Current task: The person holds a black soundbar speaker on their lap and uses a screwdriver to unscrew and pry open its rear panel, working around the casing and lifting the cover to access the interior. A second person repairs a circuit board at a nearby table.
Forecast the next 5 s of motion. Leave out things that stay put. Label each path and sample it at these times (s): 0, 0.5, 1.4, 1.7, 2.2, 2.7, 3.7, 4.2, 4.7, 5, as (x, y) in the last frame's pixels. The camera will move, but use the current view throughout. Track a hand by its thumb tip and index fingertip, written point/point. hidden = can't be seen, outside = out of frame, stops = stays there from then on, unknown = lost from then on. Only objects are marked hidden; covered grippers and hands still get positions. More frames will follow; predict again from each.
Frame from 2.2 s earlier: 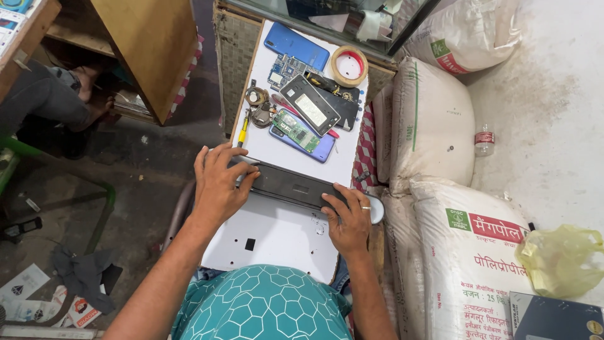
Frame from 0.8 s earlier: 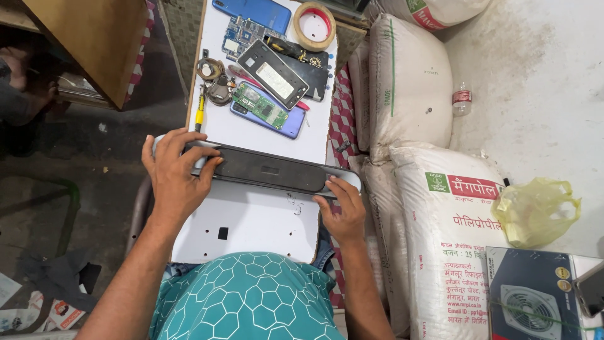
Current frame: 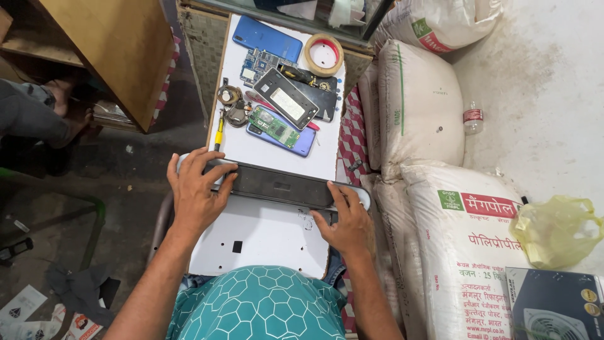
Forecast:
black and grey soundbar speaker: (274, 184) (276, 184) (279, 177) (280, 178) (286, 179) (292, 176) (281, 182) (279, 184) stops
left hand: (233, 178)/(234, 170) (223, 179)/(234, 167) (226, 173)/(236, 160) (224, 173)/(235, 162) (232, 177)/(237, 163) (243, 177)/(242, 164) (235, 204)/(234, 180) (247, 214)/(247, 190) stops
right hand: (313, 214)/(331, 184) (313, 211)/(330, 182) (319, 204)/(332, 172) (316, 205)/(333, 174) (316, 205)/(334, 174) (323, 203)/(338, 170) (315, 210)/(335, 179) (315, 212)/(335, 181) (316, 212)/(330, 188) (313, 211)/(314, 201)

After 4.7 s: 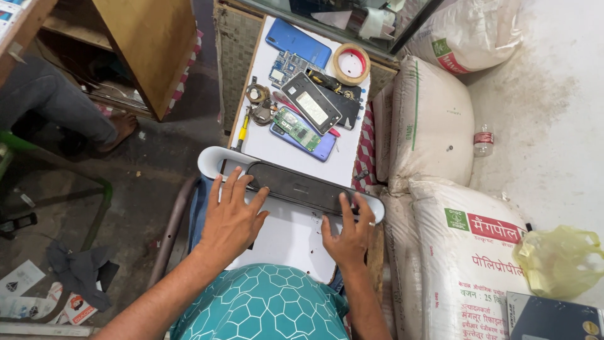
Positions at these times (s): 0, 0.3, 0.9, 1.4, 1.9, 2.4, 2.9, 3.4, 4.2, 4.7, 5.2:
left hand: (265, 215)/(264, 190) (264, 213)/(264, 189) (261, 217)/(266, 186) (261, 224)/(268, 188) (262, 211)/(266, 173) (264, 199)/(261, 160) (267, 194)/(262, 159) (221, 185)/(181, 136) (217, 175)/(196, 150) (217, 168)/(196, 159) (211, 154)/(204, 158)
right hand: (326, 217)/(343, 196) (324, 216)/(327, 206) (323, 215)/(320, 203) (314, 210)/(327, 189) (311, 205)/(325, 183) (313, 205)/(322, 171) (313, 205)/(320, 175) (346, 222)/(380, 192) (358, 222)/(381, 188) (377, 213)/(374, 203) (387, 202)/(370, 214)

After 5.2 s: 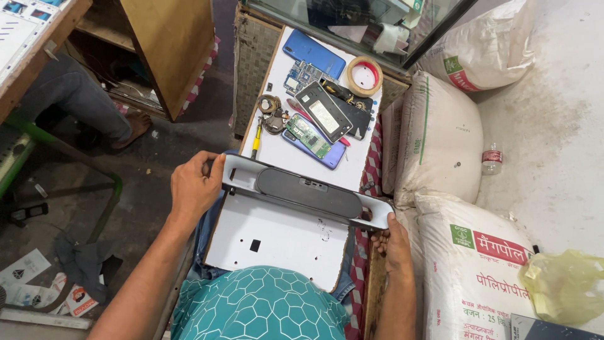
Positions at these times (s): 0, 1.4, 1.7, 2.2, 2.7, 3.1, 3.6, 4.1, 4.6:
left hand: (224, 157)/(218, 161) (224, 179)/(227, 169) (226, 178)/(229, 168) stops
right hand: (393, 215)/(375, 226) (387, 221)/(377, 215) (388, 220)/(377, 216) (387, 221)/(376, 218) (387, 222)/(376, 217) (387, 222)/(378, 218) (389, 221)/(379, 223) (388, 221)/(378, 220) (392, 221)/(384, 211)

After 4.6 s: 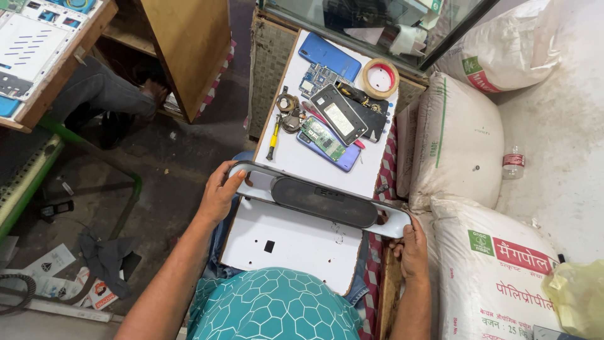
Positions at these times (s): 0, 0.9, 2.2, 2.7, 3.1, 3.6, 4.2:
black and grey soundbar speaker: (322, 200) (313, 199) (317, 186) (316, 180) stops
yellow screwdriver: (275, 137) (275, 137) (275, 137) (275, 137) (276, 132) (284, 117) (344, 115)
left hand: (243, 173)/(247, 169) (235, 182)/(231, 157) (246, 183)/(241, 142) (265, 183)/(248, 134) (266, 185)/(250, 139) stops
right hand: (408, 223)/(400, 214) (389, 241)/(400, 214) (374, 226)/(396, 195) (339, 166)/(344, 143) (286, 146)/(275, 128) (284, 119)/(285, 109) (334, 106)/(334, 107)

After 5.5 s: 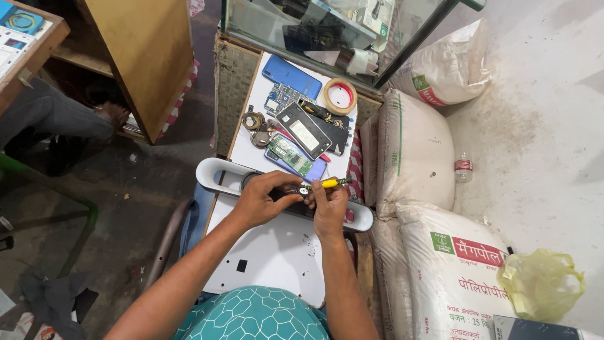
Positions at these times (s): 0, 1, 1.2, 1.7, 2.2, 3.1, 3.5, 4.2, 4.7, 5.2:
yellow screwdriver: (326, 184) (316, 183) (315, 182) (320, 184) (334, 189) (365, 210) (394, 236) (384, 232) (410, 222) (320, 137)
small round metal part: (303, 191) (246, 119) (253, 130) hidden hidden hidden hidden hidden hidden hidden
left hand: (299, 200)/(300, 181) (247, 122)/(244, 119) (255, 134)/(254, 128) (259, 144)/(263, 138) (268, 189)/(268, 174) (275, 197)/(265, 175) (269, 197)/(262, 177) (261, 193)/(255, 175) (266, 193)/(260, 173) (274, 194)/(266, 175)
right hand: (317, 181)/(315, 188) (308, 181)/(306, 184) (307, 181)/(305, 184) (314, 185)/(308, 187) (325, 186)/(321, 186) (352, 204)/(350, 198) (387, 231)/(382, 225) (381, 229)/(373, 222) (404, 221)/(396, 217) (303, 158)/(323, 134)

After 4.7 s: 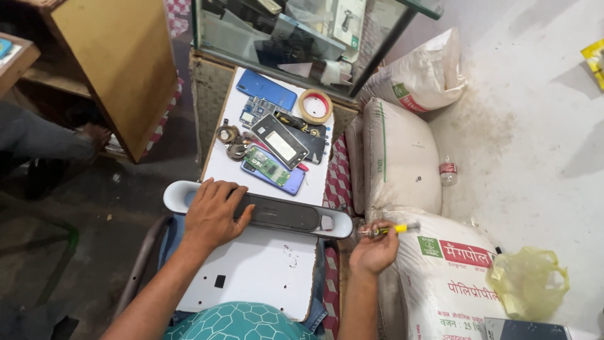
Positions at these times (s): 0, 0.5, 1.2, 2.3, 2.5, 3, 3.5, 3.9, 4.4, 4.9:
black and grey soundbar speaker: (262, 211) (272, 211) (276, 213) (276, 220) (275, 218) (268, 215) stops
yellow screwdriver: (394, 229) (304, 149) (316, 139) (307, 97) (312, 124) (322, 174) (316, 177) stops
black phone with white label: (280, 141) (279, 141) (284, 139) (271, 91) stops
left hand: (250, 206)/(243, 187) (257, 207)/(249, 188) (266, 209)/(257, 189) (265, 215)/(256, 196) (266, 215)/(257, 196) (259, 212)/(251, 191) (256, 211)/(249, 191) stops
right hand: (390, 229)/(383, 225) (287, 170)/(306, 146) (300, 162)/(319, 144) (293, 108)/(306, 87) (308, 129)/(314, 123) (317, 178)/(322, 173) (309, 187)/(316, 176) (314, 182)/(318, 176) stops

